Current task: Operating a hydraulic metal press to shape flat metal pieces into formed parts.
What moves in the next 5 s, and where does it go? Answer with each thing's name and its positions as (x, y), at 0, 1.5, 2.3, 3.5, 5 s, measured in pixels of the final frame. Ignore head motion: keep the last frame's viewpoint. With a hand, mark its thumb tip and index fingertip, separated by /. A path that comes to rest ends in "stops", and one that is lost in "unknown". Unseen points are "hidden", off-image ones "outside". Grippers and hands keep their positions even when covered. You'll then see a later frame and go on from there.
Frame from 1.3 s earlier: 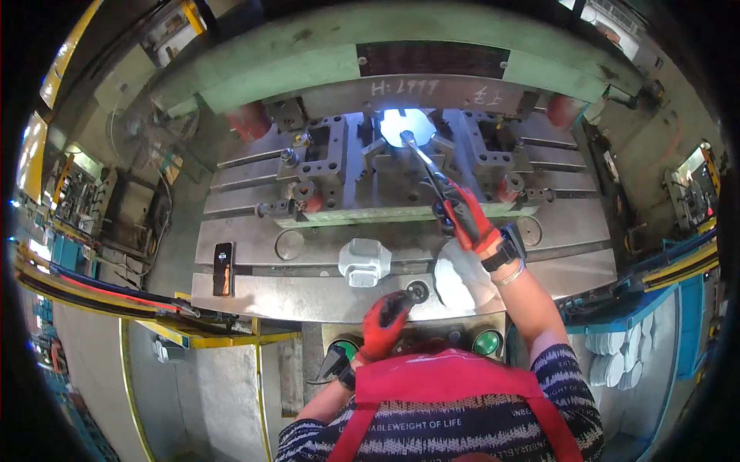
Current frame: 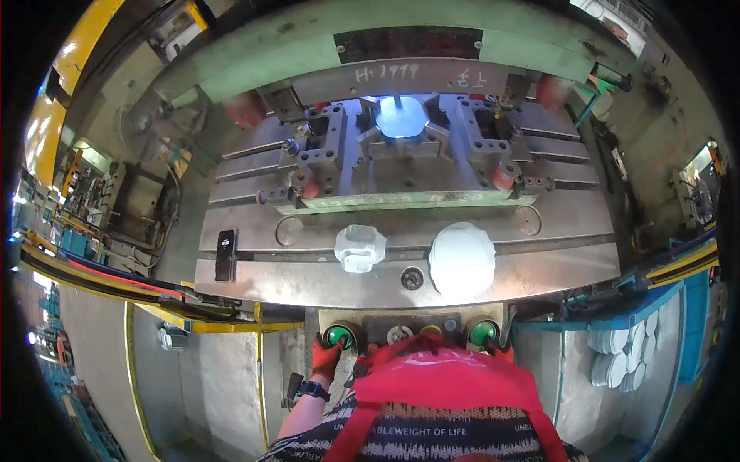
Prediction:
small black hand tool: hidden (354, 184) (332, 148) (437, 293) (433, 293)
sheet metal workpiece: (401, 118) (401, 118) (386, 170) (368, 247) (368, 247)
left hand: (340, 342)/(321, 331) (365, 192)/(359, 171) (371, 183)/(377, 158) (433, 316)/(449, 293) (429, 319)/(435, 290)
right hand: (485, 348)/(494, 340) (490, 344)/(497, 338) (499, 352)/(504, 346) (504, 338)/(501, 324) (514, 332)/(503, 344)

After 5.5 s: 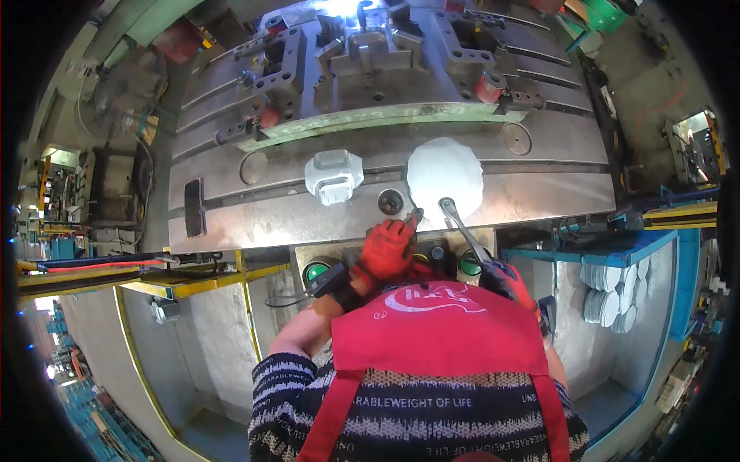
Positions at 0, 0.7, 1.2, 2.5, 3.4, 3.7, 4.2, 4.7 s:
long-handled metal pickup tool: (467, 236) (423, 120) (388, 64) (514, 171) (395, 62) (395, 59) (390, 34) (399, 60)
small black hand tool: (413, 218) (401, 221) (388, 221) (261, 271) (272, 271) (273, 277) (276, 274) (280, 270)
sheet metal workpiece: (445, 177) (391, 65) (365, 28) (365, 27) (363, 30) (363, 32) (356, 21) (369, 33)
left hand: (412, 246)/(415, 214) (405, 245)/(408, 212) (393, 240)/(393, 211) (271, 268)/(256, 262) (279, 268)/(270, 261) (279, 273)/(269, 266) (284, 270)/(274, 263) (287, 265)/(278, 262)
right hand: (488, 273)/(482, 263) (445, 164)/(428, 164) (408, 83)/(395, 92) (514, 215)/(505, 193) (404, 76)/(398, 92) (413, 72)/(401, 82) (425, 62)/(408, 68) (417, 76)/(398, 77)

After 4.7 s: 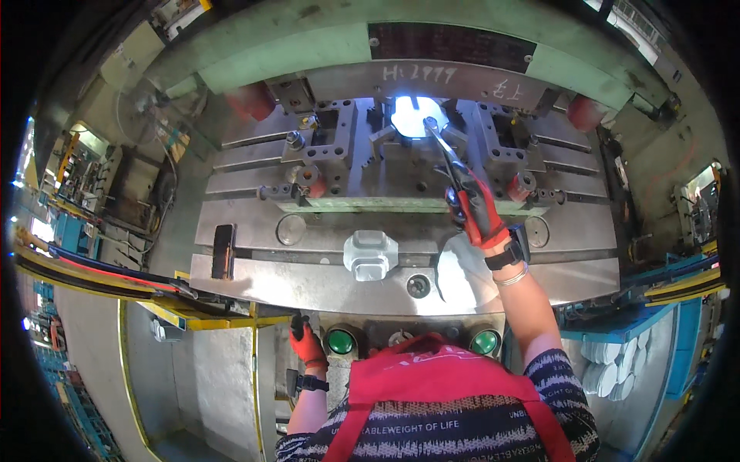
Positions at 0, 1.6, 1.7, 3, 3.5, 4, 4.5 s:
long-handled metal pickup tool: (447, 156) hidden hidden hidden hidden (552, 346) (500, 315)
small black hand tool: (297, 326) hidden hidden (363, 182) hidden hidden hidden
sheet metal workpiece: (419, 117) (414, 117) (414, 117) (414, 117) (414, 128) (371, 249) (374, 248)
left hand: (305, 323)/(296, 318) (336, 340)/(315, 328) (336, 340)/(316, 328) (375, 192)/(370, 168) (405, 118)/(407, 98) (357, 256)/(363, 234) (388, 279)/(395, 252)
right hand: (462, 175)/(444, 171) (485, 343)/(494, 337) (484, 343)/(494, 337) (487, 342)/(493, 338) (487, 351)/(493, 342) (529, 359)/(534, 354) (505, 351)/(506, 334)

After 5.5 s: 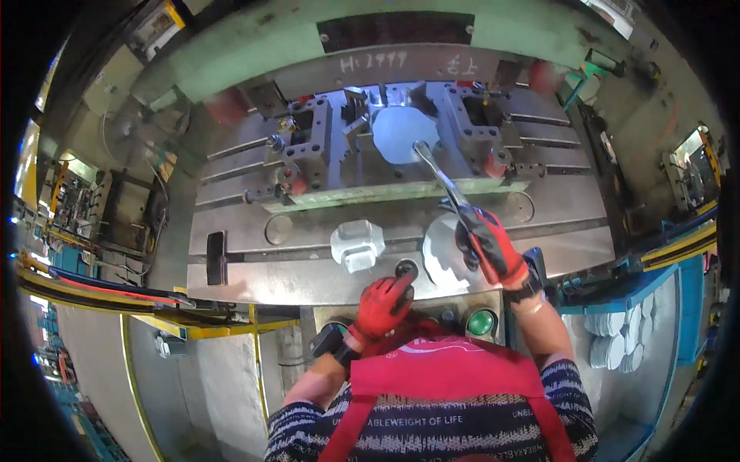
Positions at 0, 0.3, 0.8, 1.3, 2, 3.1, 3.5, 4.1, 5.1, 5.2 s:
long-handled metal pickup tool: (446, 184) (425, 147) (424, 138) (552, 300) hidden hidden hidden hidden (483, 299) (477, 302)
small black hand tool: (405, 291) (385, 286) (390, 286) (288, 331) hidden (311, 227) (309, 211) (306, 188) (454, 292) (446, 302)
sheet metal workpiece: (405, 135) (390, 109) (390, 106) (385, 109) (385, 109) (385, 109) (395, 115) (360, 204) (356, 242) (356, 242)
left hand: (410, 301)/(414, 274) (391, 299)/(391, 272) (395, 299)/(395, 273) (299, 329)/(289, 322) (334, 336)/(316, 327) (323, 233)/(316, 218) (387, 122)/(382, 104) (350, 218)/(350, 193) (451, 322)/(463, 291) (446, 320)/(454, 294)
right hand: (470, 212)/(450, 217) (446, 168)/(428, 167) (444, 158)/(432, 162) (539, 321)/(532, 314) (482, 328)/(491, 321) (484, 328)/(492, 319) (483, 333)/(494, 324) (495, 333)/(501, 329) (492, 329)/(489, 314) (488, 332)/(484, 318)

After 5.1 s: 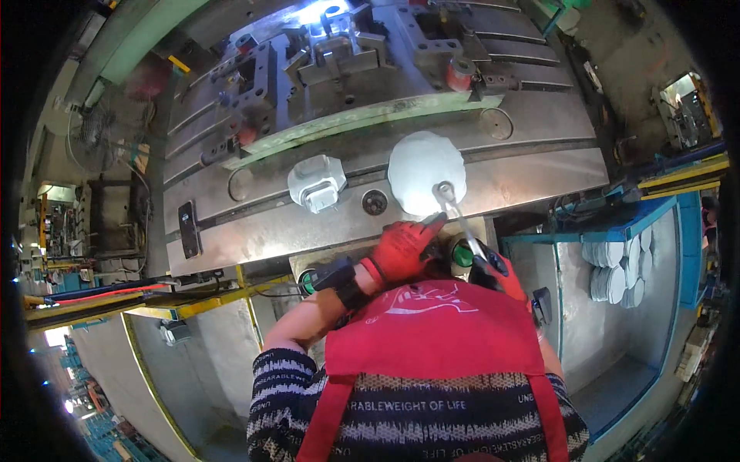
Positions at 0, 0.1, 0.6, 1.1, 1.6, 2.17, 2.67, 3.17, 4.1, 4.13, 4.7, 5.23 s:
long-handled metal pickup tool: (466, 228) (460, 231) (465, 226) (468, 225) (472, 223) (473, 218) (432, 118) (379, 59) (370, 57) (372, 57) (427, 89) hidden
small black hand tool: (432, 222) (425, 234) (375, 182) (375, 162) (380, 162) (380, 163) (369, 211) (370, 221) (372, 224) (372, 224) (313, 234) hidden
sheet metal workpiece: (427, 172) (427, 172) (425, 169) (425, 169) (425, 169) (426, 166) (375, 76) (330, 37) stops
left hand: (433, 256)/(442, 220) (427, 254)/(433, 224) (387, 181)/(386, 188) (389, 162)/(378, 168) (397, 163)/(389, 172) (391, 165)/(385, 169) (376, 215)/(366, 199) (382, 227)/(373, 209) (382, 228)/(375, 212) (382, 228)/(376, 212) (324, 233)/(312, 217) (319, 286)/(304, 279)
right hand: (480, 260)/(475, 244) (476, 264)/(471, 249) (490, 260)/(480, 261) (494, 251)/(489, 267) (502, 251)/(501, 270) (503, 250)/(491, 251) (469, 153)/(446, 158) (418, 75)/(407, 86) (400, 74)/(389, 84) (401, 73)/(391, 83) (450, 125)/(446, 140) (493, 274)/(501, 272)

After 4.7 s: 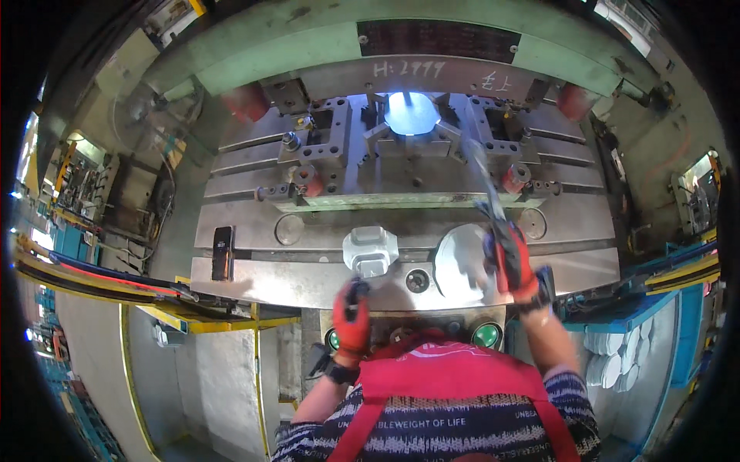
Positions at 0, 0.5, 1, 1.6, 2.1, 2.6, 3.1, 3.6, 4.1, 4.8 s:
long-handled metal pickup tool: (489, 191) hidden hidden hidden hidden hidden hidden hidden hidden (506, 311)
small black hand tool: (354, 297) hidden hidden hidden hidden hidden (318, 231) (323, 204) (329, 178) hidden
sheet metal workpiece: (412, 114) (412, 114) (412, 114) (412, 114) (412, 114) (412, 114) (412, 114) (413, 123) (382, 200) (372, 246)
left hand: (365, 298)/(356, 281) (334, 339)/(318, 329) (336, 336)/(317, 326) (341, 338)/(323, 327) (342, 338)/(318, 330) (341, 337)/(319, 328) (335, 239)/(326, 221) (406, 121)/(403, 101) (366, 213)/(373, 187) (405, 283)/(407, 255)
right hand: (501, 227)/(495, 240) (496, 354)/(504, 353) (489, 341)/(493, 342) (487, 339)/(490, 340) (489, 340)/(495, 339) (489, 341)/(493, 340) (483, 345)/(486, 341) (480, 356)/(486, 349) (505, 356)/(503, 353) (511, 348)/(502, 338)

